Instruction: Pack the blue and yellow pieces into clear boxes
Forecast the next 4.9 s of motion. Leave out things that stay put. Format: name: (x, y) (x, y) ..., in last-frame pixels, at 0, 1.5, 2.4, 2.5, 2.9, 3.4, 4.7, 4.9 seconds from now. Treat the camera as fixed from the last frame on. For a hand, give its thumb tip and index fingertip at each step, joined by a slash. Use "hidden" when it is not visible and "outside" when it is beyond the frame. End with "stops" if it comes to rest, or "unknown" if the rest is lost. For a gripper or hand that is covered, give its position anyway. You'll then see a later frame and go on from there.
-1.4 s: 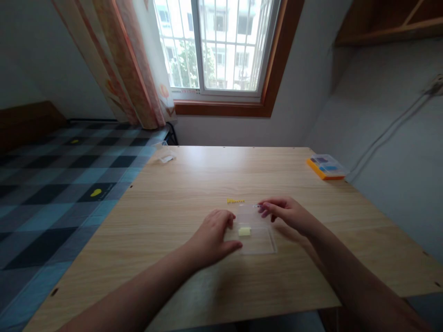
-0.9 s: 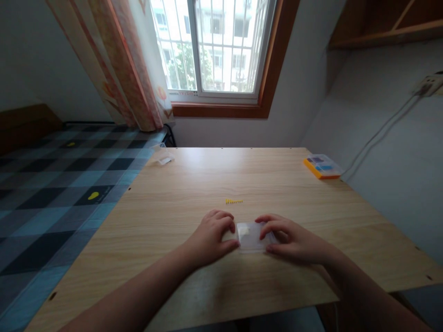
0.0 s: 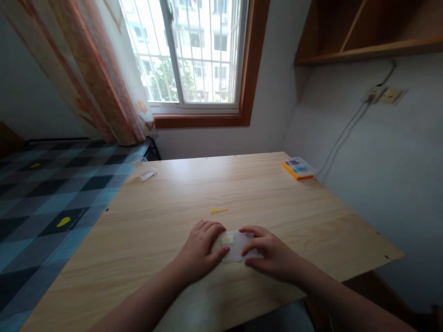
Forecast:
large clear plastic box with pale yellow contents: (237, 246) (296, 158) stops
small clear plastic box with white label: (145, 172) (145, 172) (145, 172) (145, 172) (145, 172) (145, 172) (229, 206) (228, 206)
left hand: (227, 248)/(226, 236) (194, 216)/(197, 220) (194, 217)/(197, 221) (194, 217)/(198, 220) (193, 221)/(198, 217) (151, 192)/(142, 184) (220, 218)/(223, 220) (216, 214)/(220, 218)
right hand: (249, 265)/(243, 258) (302, 160)/(295, 152) (304, 161)/(292, 150) (306, 160)/(294, 148) (274, 205)/(261, 196) (255, 212)/(252, 199) (255, 185)/(250, 196) (246, 200)/(251, 211)

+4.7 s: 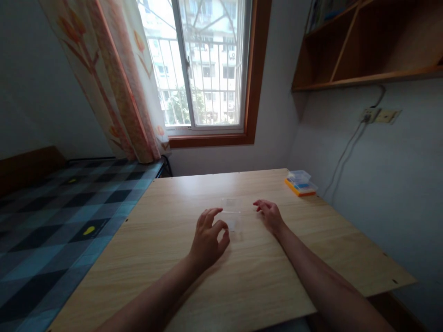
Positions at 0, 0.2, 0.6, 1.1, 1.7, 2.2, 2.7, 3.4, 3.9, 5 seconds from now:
small clear plastic box with white label: (231, 219) (231, 219) (230, 219) (236, 224) (235, 232) (235, 242) (235, 243) (232, 246) stops
small yellow piece: hidden hidden hidden hidden (218, 225) (219, 226) (223, 231) (230, 255) stops
left hand: (224, 230)/(226, 232) (220, 227)/(223, 230) (224, 233)/(226, 237) (213, 225)/(214, 221) (215, 225)/(216, 227) (215, 225)/(220, 224) (220, 235)/(224, 234) (227, 255)/(228, 247) (229, 268)/(229, 246) (231, 271)/(229, 246)
right hand: (257, 200)/(253, 211) (248, 214)/(253, 225) (240, 228)/(241, 232) (239, 226)/(234, 217) (237, 229)/(230, 224) (243, 241)/(228, 234) (240, 247)/(227, 234) (240, 256)/(226, 239) (240, 257)/(240, 262) (241, 258)/(244, 264)

